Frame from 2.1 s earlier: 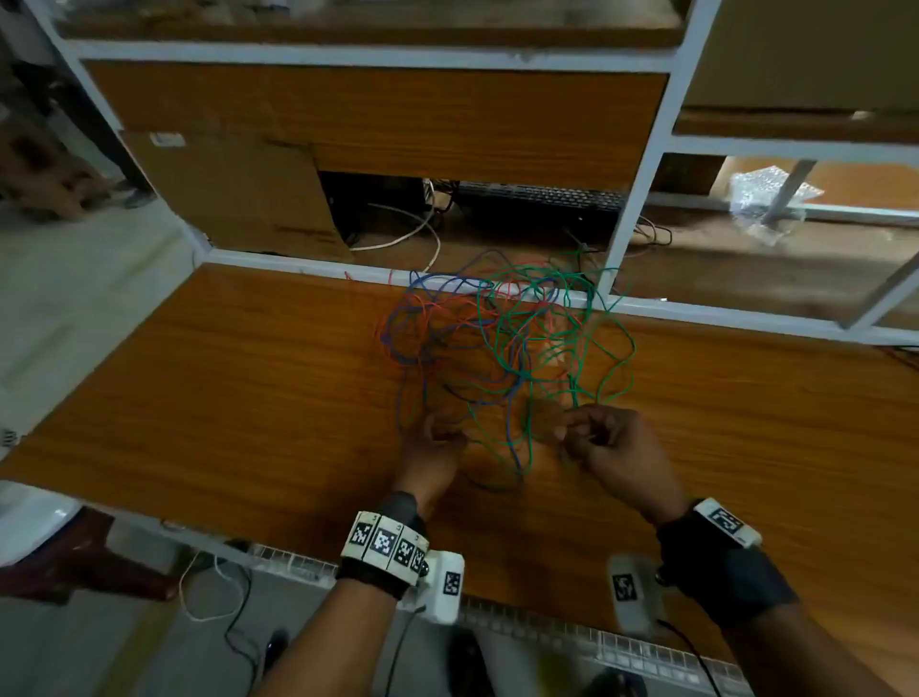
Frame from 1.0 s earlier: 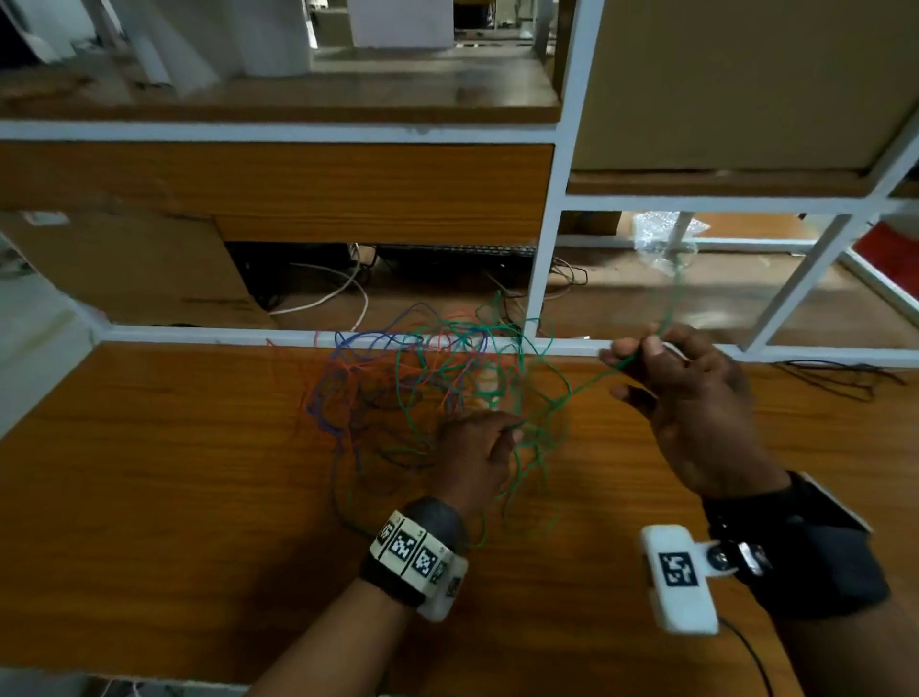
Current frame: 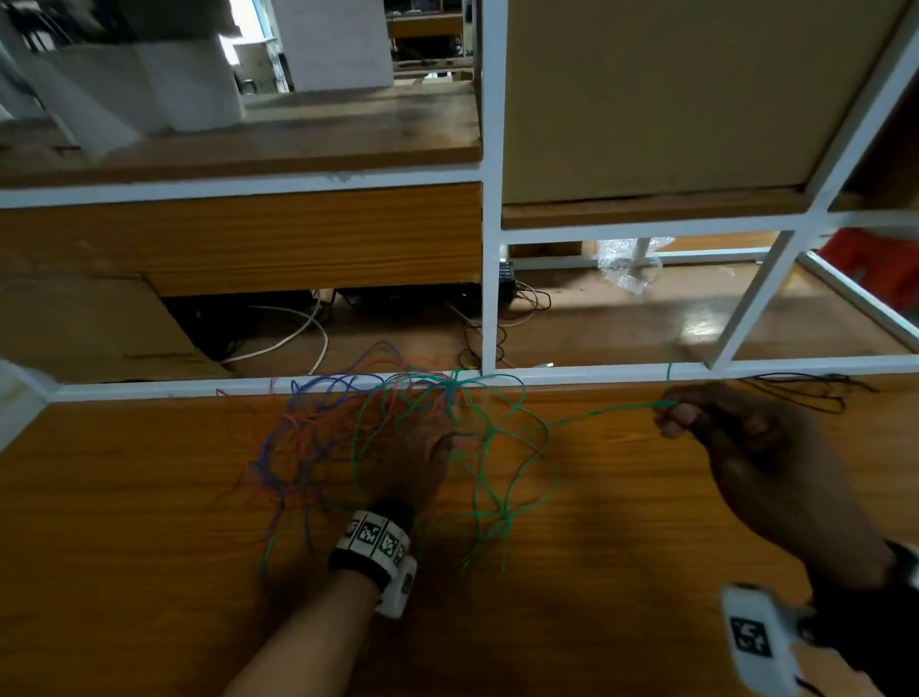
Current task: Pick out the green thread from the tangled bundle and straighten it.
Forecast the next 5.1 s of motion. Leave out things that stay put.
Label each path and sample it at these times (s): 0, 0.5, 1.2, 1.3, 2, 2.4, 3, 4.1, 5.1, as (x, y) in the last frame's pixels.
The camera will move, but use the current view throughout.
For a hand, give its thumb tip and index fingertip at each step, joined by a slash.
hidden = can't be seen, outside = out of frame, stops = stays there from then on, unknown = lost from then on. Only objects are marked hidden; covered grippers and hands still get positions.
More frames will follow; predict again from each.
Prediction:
green thread: (510, 438) (509, 454) (530, 444) (532, 444) (544, 468) (553, 476) (531, 443) (539, 473) (553, 470)
tangled bundle of colored threads: (345, 431) (337, 448) (337, 448) (337, 448) (337, 448) (337, 448) (326, 445) (331, 454) (338, 448)
left hand: (449, 436)/(455, 434) (505, 441)/(507, 436) (489, 432)/(476, 426) (477, 435)/(473, 434) (498, 440)/(500, 444) (512, 452)/(509, 460) (457, 394)/(460, 396) (476, 438)/(474, 438) (491, 440)/(490, 437)
right hand: (681, 407)/(668, 423) (535, 463)/(535, 477) (659, 362)/(645, 375) (721, 347)/(704, 354) (662, 514)/(633, 500) (577, 468)/(582, 448) (639, 412)/(641, 428) (715, 463)/(708, 416) (578, 417)/(584, 423)

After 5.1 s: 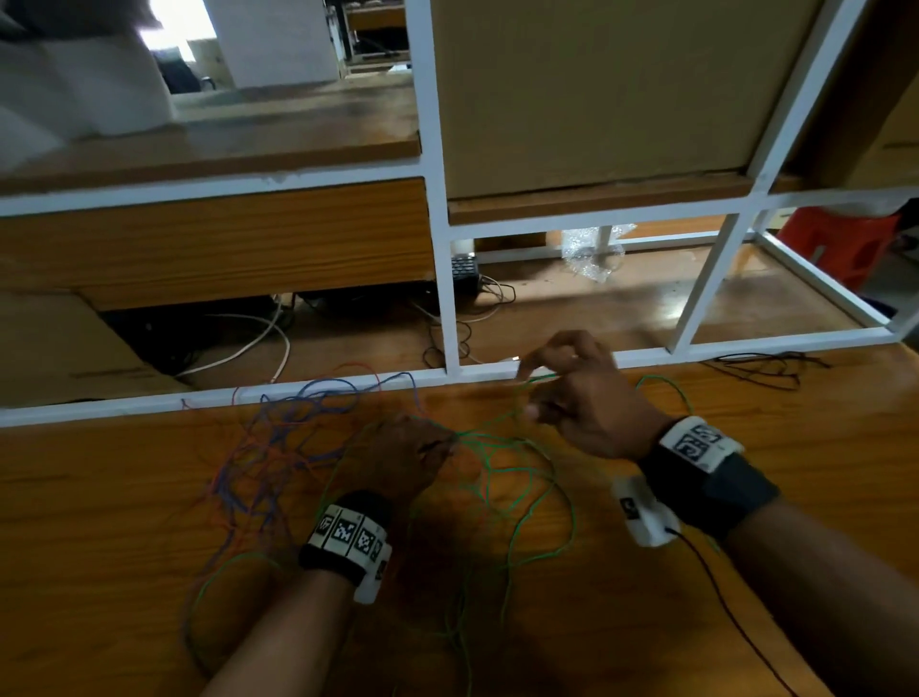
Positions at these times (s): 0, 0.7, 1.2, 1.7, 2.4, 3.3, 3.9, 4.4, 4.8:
green thread: (510, 467) (512, 447) (520, 448) (522, 443) (515, 442) (492, 439) (506, 446) (510, 462) (518, 478)
left hand: (449, 441)/(449, 438) (482, 414)/(482, 411) (472, 432)/(472, 438) (467, 442)/(461, 441) (474, 432)/(473, 424) (489, 451)/(484, 405) (490, 429)/(493, 417) (494, 442)/(502, 436) (512, 451)/(511, 456)
right hand: (529, 414)/(537, 419) (556, 450)/(566, 420) (574, 378)/(550, 377) (677, 393)/(668, 367) (597, 360)/(579, 366) (515, 410)/(513, 428) (543, 427)/(532, 426) (526, 451)/(520, 443) (536, 460)/(530, 459)

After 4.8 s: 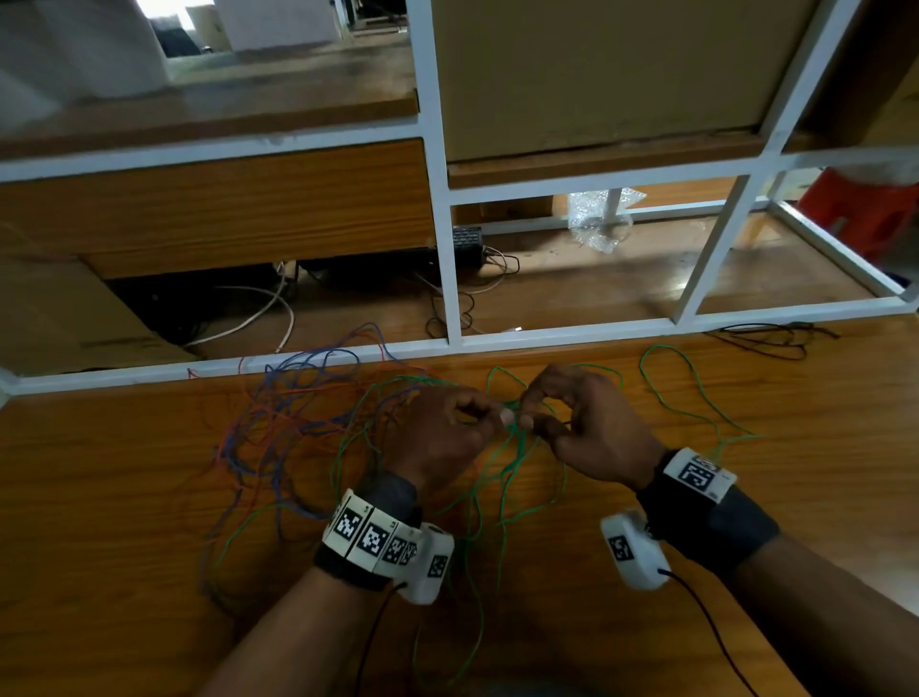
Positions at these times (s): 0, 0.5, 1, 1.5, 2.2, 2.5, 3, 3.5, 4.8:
green thread: (514, 438) (509, 426) (506, 417) (492, 423) (492, 424) (493, 420) (483, 442) (495, 432) (466, 425)
left hand: (508, 412)/(507, 417) (490, 393)/(490, 413) (468, 378)/(470, 400) (445, 365)/(450, 361) (488, 403)/(479, 383) (440, 387)/(425, 360) (469, 411)/(448, 374) (430, 409)/(408, 380) (425, 411)/(420, 388)
right hand: (532, 422)/(525, 420) (528, 404)/(529, 385) (568, 377)/(563, 378) (518, 394)/(515, 358) (507, 400)/(506, 363) (543, 394)/(545, 372) (487, 408)/(480, 413) (594, 404)/(576, 400) (475, 468)/(483, 441)

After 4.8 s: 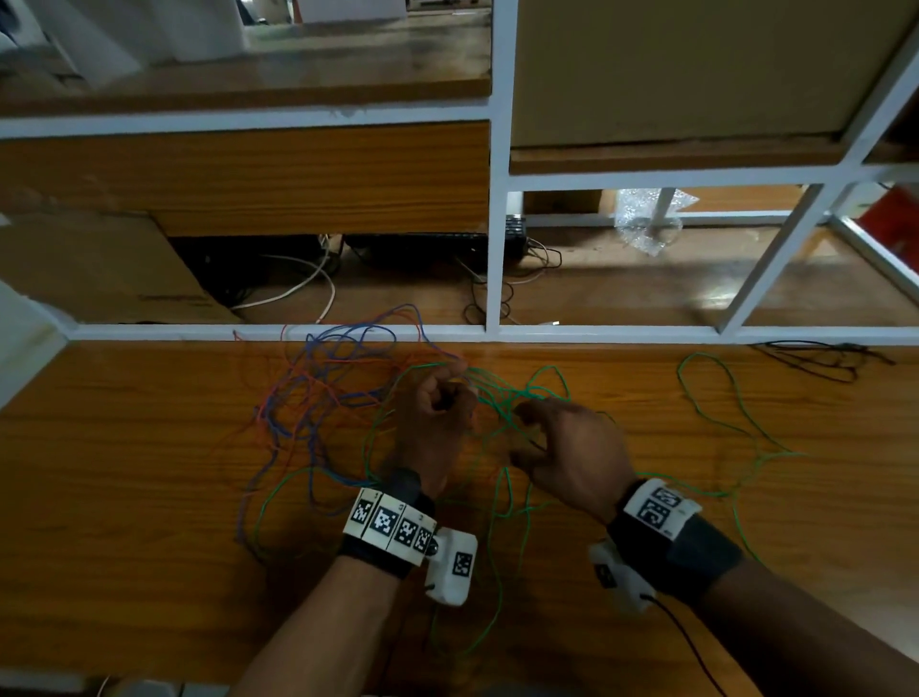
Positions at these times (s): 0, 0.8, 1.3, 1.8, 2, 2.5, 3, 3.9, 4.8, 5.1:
green thread: (505, 410) (553, 428) (533, 431) (552, 430) (572, 433) (576, 431) (564, 413) (620, 427) (584, 417) (585, 419)
left hand: (467, 392)/(464, 369) (378, 393)/(377, 394) (436, 383)/(436, 384) (525, 399)/(549, 360) (549, 397)/(557, 396) (475, 341)/(482, 347) (477, 311)/(490, 316) (620, 387)/(617, 394) (491, 345)/(496, 366) (481, 355)/(484, 375)
right hand: (512, 452)/(521, 427) (742, 407)/(719, 406) (567, 422)/(571, 375) (572, 392)/(567, 403) (601, 385)/(591, 382) (701, 437)/(700, 403) (578, 391)/(587, 407) (652, 415)/(655, 370) (669, 395)/(663, 409) (722, 423)/(712, 420)

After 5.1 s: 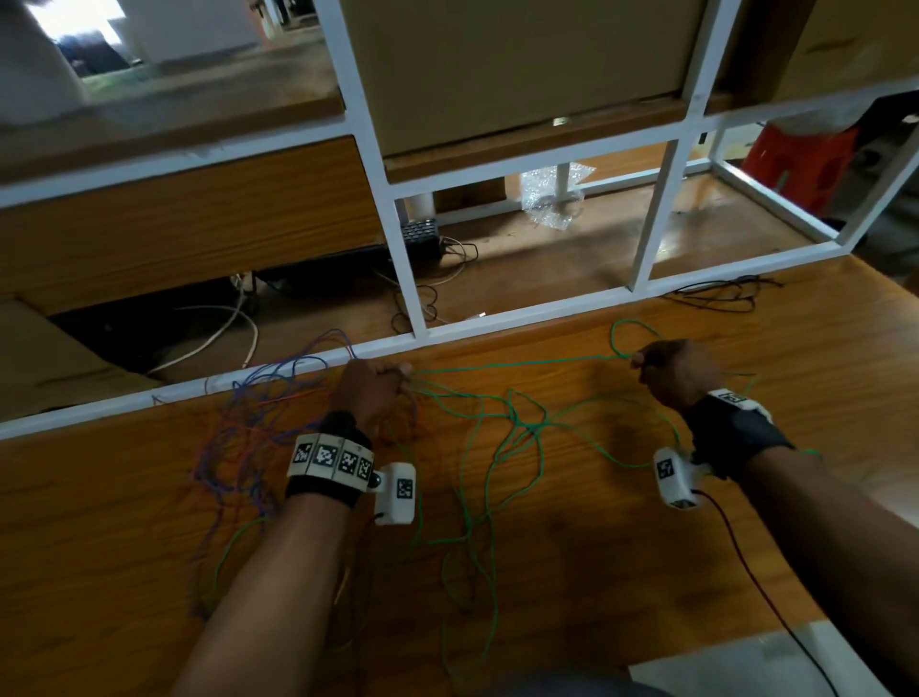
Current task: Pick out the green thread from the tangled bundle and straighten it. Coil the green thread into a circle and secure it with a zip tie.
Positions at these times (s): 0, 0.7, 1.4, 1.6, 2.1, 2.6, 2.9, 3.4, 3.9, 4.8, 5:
green thread: (517, 402) (536, 398) (666, 360) (697, 369) (749, 355) (862, 398) (847, 344) (907, 357) (836, 357) outside (883, 318)
left hand: (403, 365)/(408, 383) (470, 330)/(478, 340) (567, 305)/(564, 314) (574, 315)/(555, 306) (639, 311)/(634, 340) (853, 380)/(848, 386) (700, 301)/(710, 322) (871, 330)/(871, 335) (780, 333)/(756, 289) outside (740, 284)/(744, 291)
right hand: (643, 375)/(633, 376) (626, 381)/(632, 402) (756, 362)/(744, 389) (768, 376)/(776, 399) (851, 375)/(847, 397) (883, 393)/(902, 414) outside outside (889, 352)/(888, 375) outside outside

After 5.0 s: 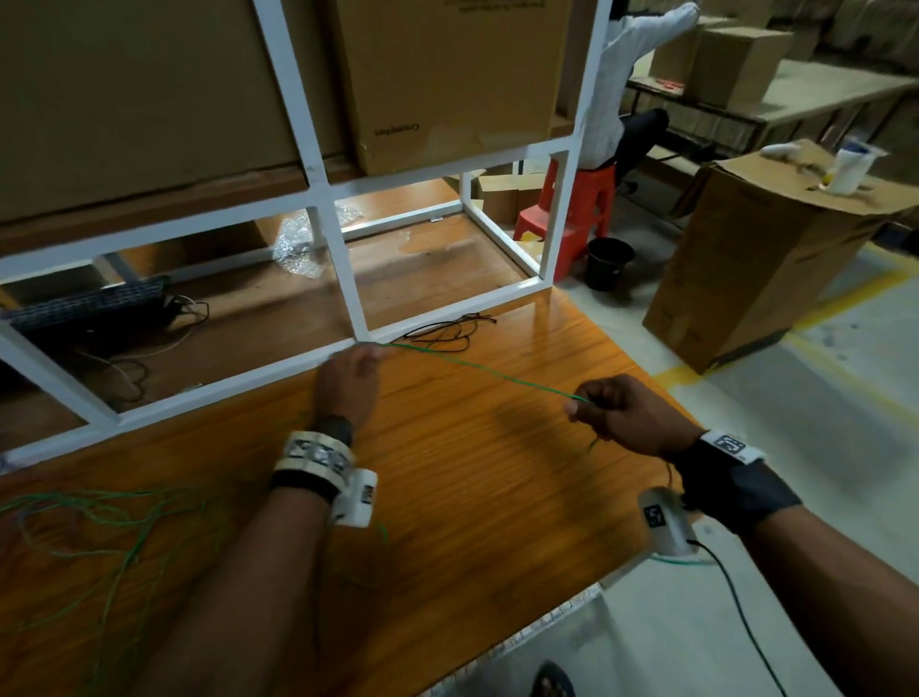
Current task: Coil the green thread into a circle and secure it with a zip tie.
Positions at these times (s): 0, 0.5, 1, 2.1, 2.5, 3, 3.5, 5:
green thread: (481, 369) (526, 379) (498, 416) (567, 427) (553, 407) (576, 368) (563, 408) (600, 395)
left hand: (373, 348)/(387, 351) (553, 410)/(534, 342) (496, 401)/(453, 327) (549, 442)/(579, 370) (497, 378)/(504, 390) (541, 392)/(547, 401) (525, 397)/(539, 405) (538, 381)/(547, 388)
right hand: (562, 407)/(580, 426) (521, 398)/(529, 422) (563, 363)/(538, 393) (591, 422)/(580, 381) (640, 465)/(629, 469) (626, 411)/(620, 415) (593, 402)/(588, 392) (614, 368)/(603, 373)

